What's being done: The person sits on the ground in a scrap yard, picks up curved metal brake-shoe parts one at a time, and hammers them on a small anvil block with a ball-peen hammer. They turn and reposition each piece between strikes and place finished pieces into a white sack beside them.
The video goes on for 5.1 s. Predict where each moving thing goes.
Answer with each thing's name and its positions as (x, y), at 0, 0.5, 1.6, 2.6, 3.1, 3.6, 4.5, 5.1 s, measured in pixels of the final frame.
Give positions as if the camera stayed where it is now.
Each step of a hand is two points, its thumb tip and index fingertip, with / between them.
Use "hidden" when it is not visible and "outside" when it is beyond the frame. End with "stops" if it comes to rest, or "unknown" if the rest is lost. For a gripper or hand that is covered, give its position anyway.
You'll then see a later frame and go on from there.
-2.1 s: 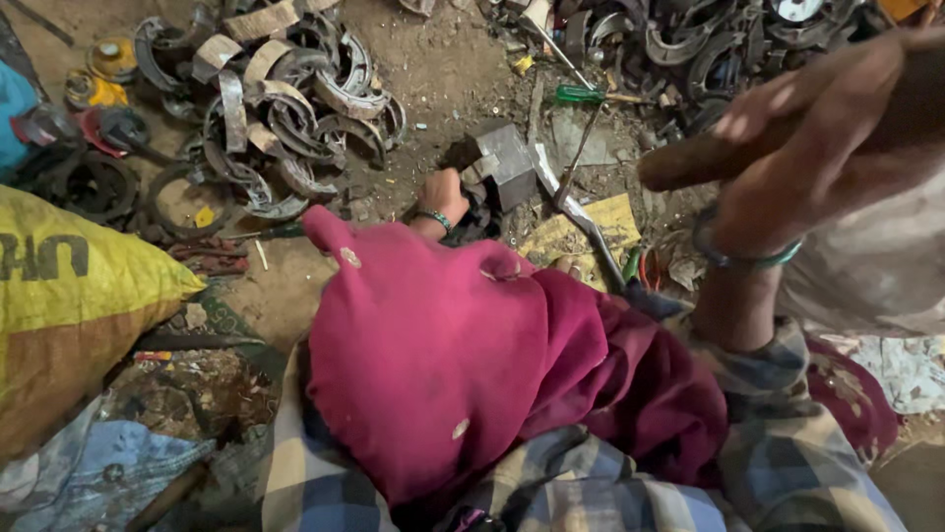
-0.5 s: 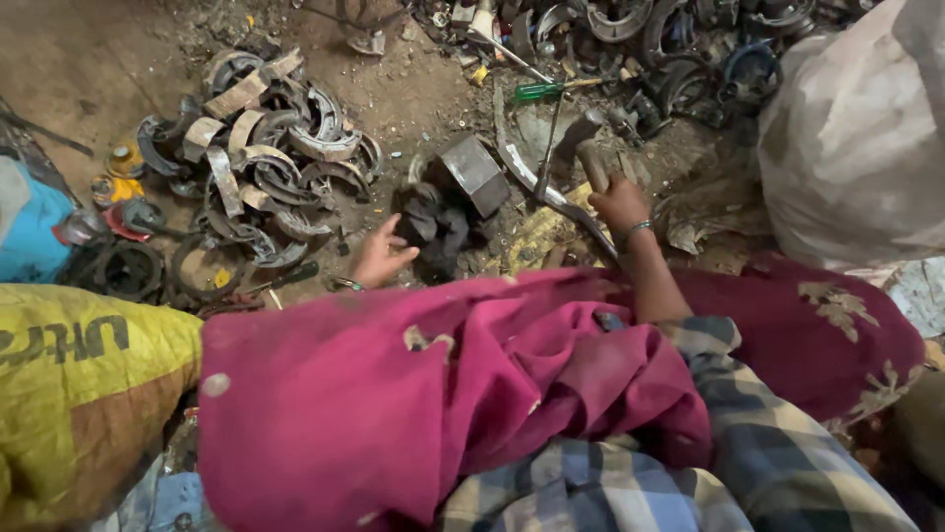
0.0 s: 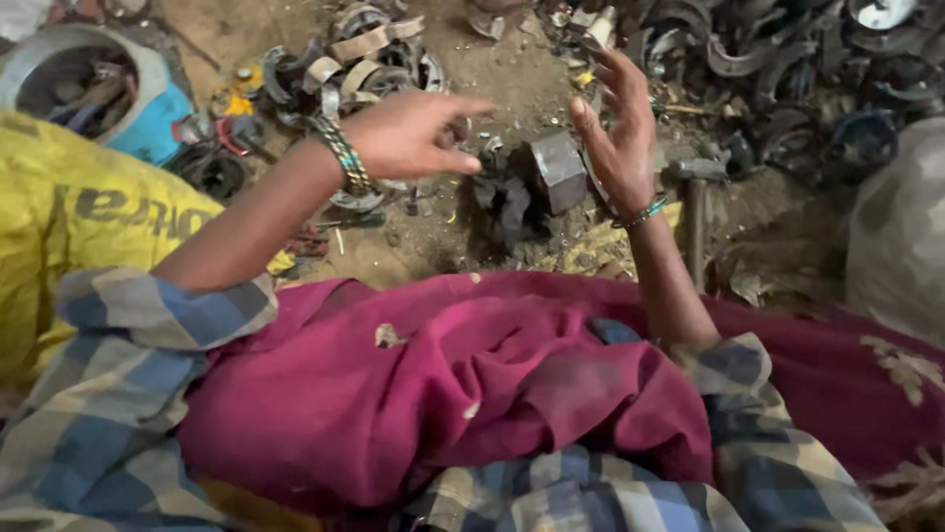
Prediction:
dark rag: (502, 204) (502, 204) (502, 204) (502, 204) (502, 204) (502, 204) (507, 205) (524, 182)
curved metal brake shoe: hidden hidden hidden hidden hidden hidden (496, 164) (564, 158)
left hand: (470, 174)/(488, 108) (496, 251)/(503, 201) (388, 242)/(409, 189) (242, 321)/(330, 339) (311, 310)/(314, 304) (509, 55)/(484, 31) (510, 181)/(490, 164) (523, 163)/(533, 144)
right hand: (577, 117)/(608, 65) (475, 190)/(488, 101) (469, 318)/(454, 293) (548, 329)/(573, 338) (529, 312)/(541, 303) (531, 304)/(525, 288) (543, 211)/(547, 198) (573, 162)/(573, 147)

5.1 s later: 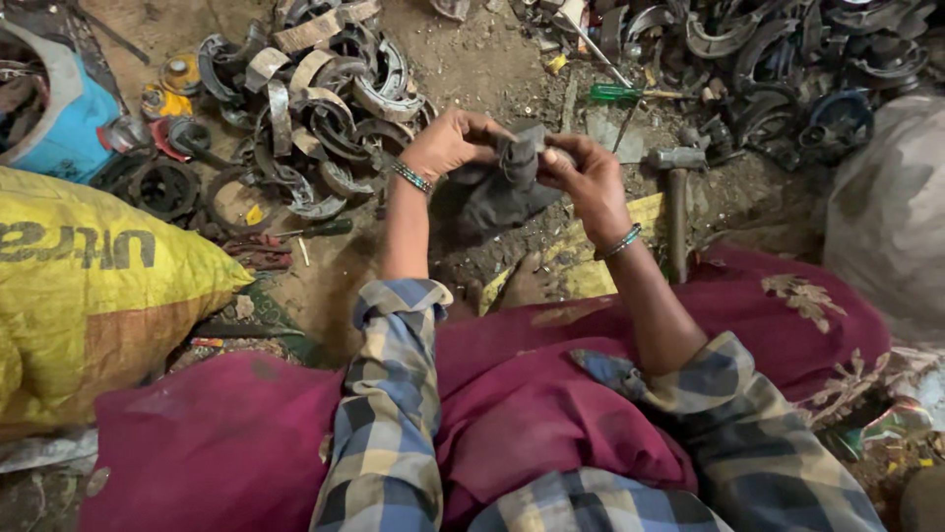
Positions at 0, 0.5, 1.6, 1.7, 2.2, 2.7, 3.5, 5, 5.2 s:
dark rag: (499, 185) (461, 102) (511, 124) (507, 113) (491, 76) (513, 107) (519, 192) (526, 167) (515, 154)
curved metal brake shoe: (540, 151) (520, 189) (555, 146) (563, 139) (514, 162) (547, 141) (546, 173) (547, 152) (535, 131)
left hand: (497, 157)/(507, 136) (454, 80)/(445, 60) (495, 150)/(503, 110) (489, 139)/(492, 102) (483, 122)/(480, 94) (474, 111)/(482, 82) (515, 210)/(535, 161) (524, 185)/(548, 115) (514, 162)/(525, 114)
right hand: (550, 155)/(549, 138) (555, 162)/(553, 154) (556, 153)/(563, 120) (564, 139)/(575, 111) (561, 146)/(558, 133) (573, 136)/(578, 117) (538, 181)/(542, 153) (560, 152)/(559, 139) (532, 176)/(541, 143)

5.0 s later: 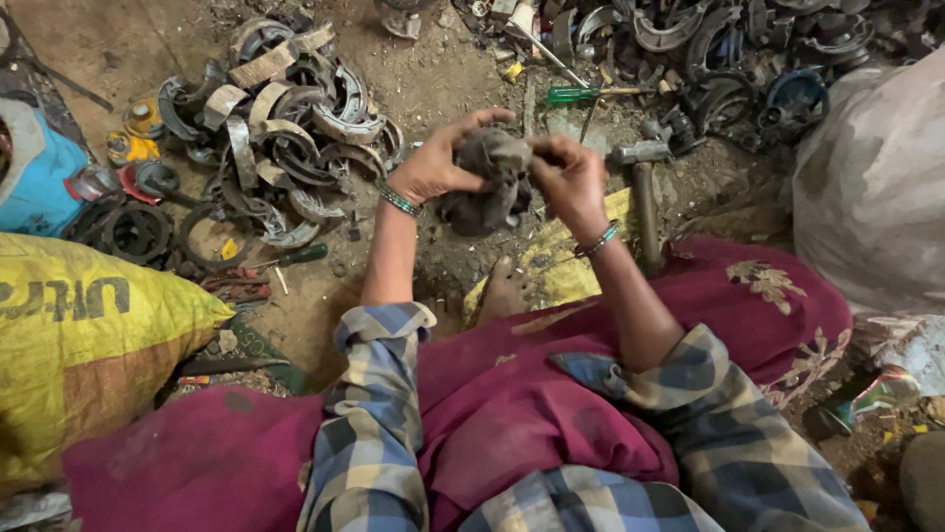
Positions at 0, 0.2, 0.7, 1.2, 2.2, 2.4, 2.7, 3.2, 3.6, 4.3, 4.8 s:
hammer with wooden handle: (642, 191) (642, 191) (642, 191) (642, 191) (646, 179) (639, 160) (586, 143) (515, 183) (582, 110) (643, 62) (540, 143)
dark rag: (486, 177) (475, 166) (484, 166) (451, 179) (451, 187) (458, 185) (466, 184) (478, 181) (481, 178) stops
curved metal brake shoe: (511, 160) (498, 140) (514, 151) (470, 170) (466, 178) (473, 177) (480, 173) (493, 171) (493, 165) (487, 158) (491, 154)
left hand: (491, 194)/(506, 123) (480, 172)/(486, 124) (503, 185)/(501, 140) (469, 189)/(450, 164) (466, 200)/(435, 171) (472, 198)/(445, 173) (477, 196)/(452, 172) (485, 190)/(461, 172) (487, 187)/(461, 164) (479, 186)/(454, 161) (475, 181)/(455, 157)
right hand: (525, 158)/(522, 145) (500, 184)/(506, 150) (508, 184)/(510, 155) (632, 150)/(629, 140) (624, 184)/(652, 190) (617, 170)/(624, 189) (580, 167)/(584, 173) (526, 205)/(547, 181) (596, 152)/(640, 105) (649, 102)/(678, 57) (535, 160)/(559, 143)

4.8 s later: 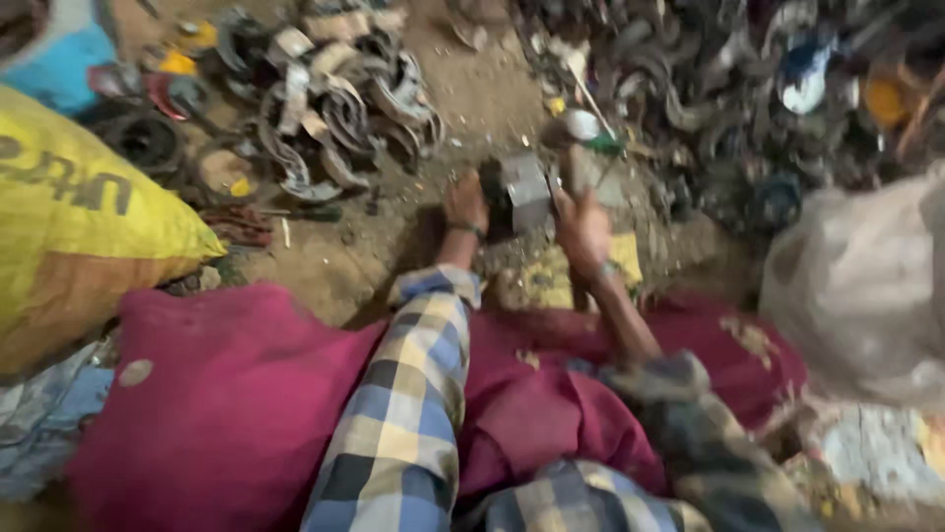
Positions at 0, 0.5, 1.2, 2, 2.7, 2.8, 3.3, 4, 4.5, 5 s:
hammer with wooden handle: (577, 170) (569, 183) (509, 199) stops
dark rag: (490, 189) (479, 186) (444, 189) stops
left hand: (486, 196)/(474, 169) (484, 189)/(471, 173) (446, 188)/(438, 167) (449, 186)/(437, 165) stops
right hand: (554, 190)/(578, 181) (544, 198)/(566, 191) (493, 214)/(518, 209) (487, 216)/(509, 210) stops

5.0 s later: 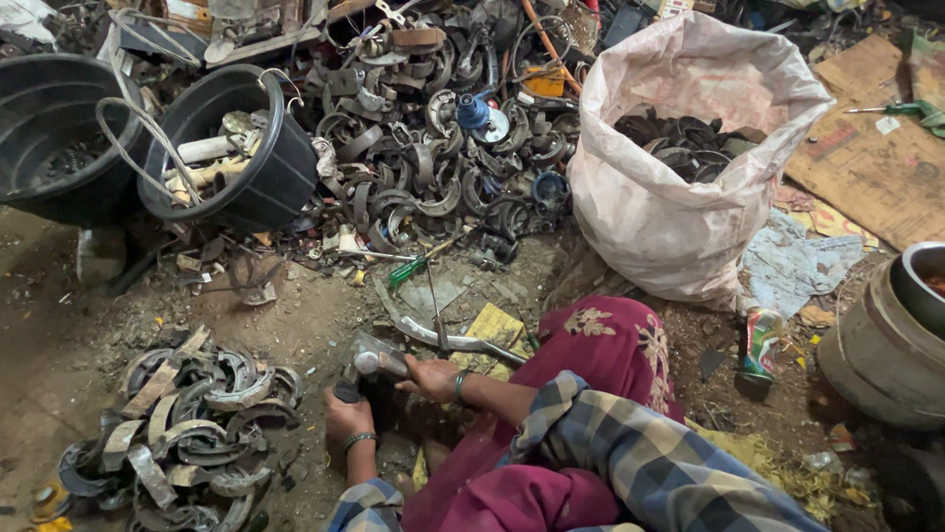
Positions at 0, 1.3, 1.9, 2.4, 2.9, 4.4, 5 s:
hammer with wooden handle: (391, 365) (391, 365) (394, 364) (394, 362) (392, 361) (410, 358) (408, 341)
dark rag: (347, 390) (348, 392) (349, 388) (351, 386) (349, 388) (368, 379) (372, 374)
left hand: (353, 385)/(335, 381) (358, 382)/(337, 383) (358, 385)/(337, 380) (358, 382)/(337, 377) (357, 385)/(337, 380) (369, 384)/(351, 371) (376, 373)/(356, 370)
right hand: (392, 388)/(408, 364) (393, 388)/(409, 365) (395, 386)/(406, 361) (394, 385)/(406, 359) (394, 387)/(406, 361) (401, 376)/(408, 351) (406, 363)/(414, 352)

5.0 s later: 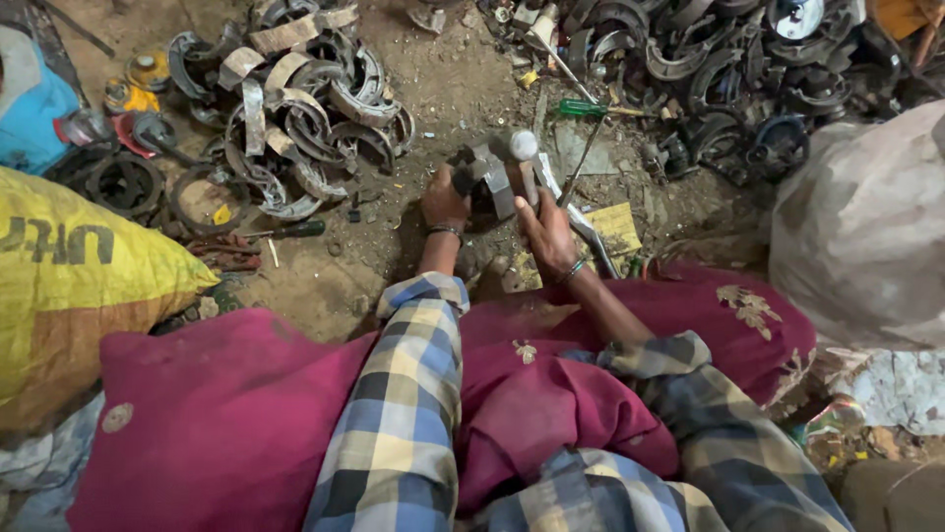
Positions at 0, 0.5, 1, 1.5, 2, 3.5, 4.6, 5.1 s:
hammer with wooden handle: (527, 177) (518, 177) (521, 179) (522, 178) (526, 190) (519, 170) outside (589, 131)
left hand: (466, 181)/(452, 164) (460, 175)/(454, 163) (460, 176)/(455, 157) (457, 178)/(455, 159) (457, 175)/(458, 159) (471, 170)/(459, 154) (471, 179)/(451, 149) (464, 174)/(450, 143)
right hand: (514, 196)/(521, 191) (506, 197)/(520, 201) (507, 197)/(519, 202) (508, 197)/(523, 203) (506, 199)/(520, 203) (522, 172)/(543, 161) (724, 29)/(729, 0) (565, 162)/(576, 157)

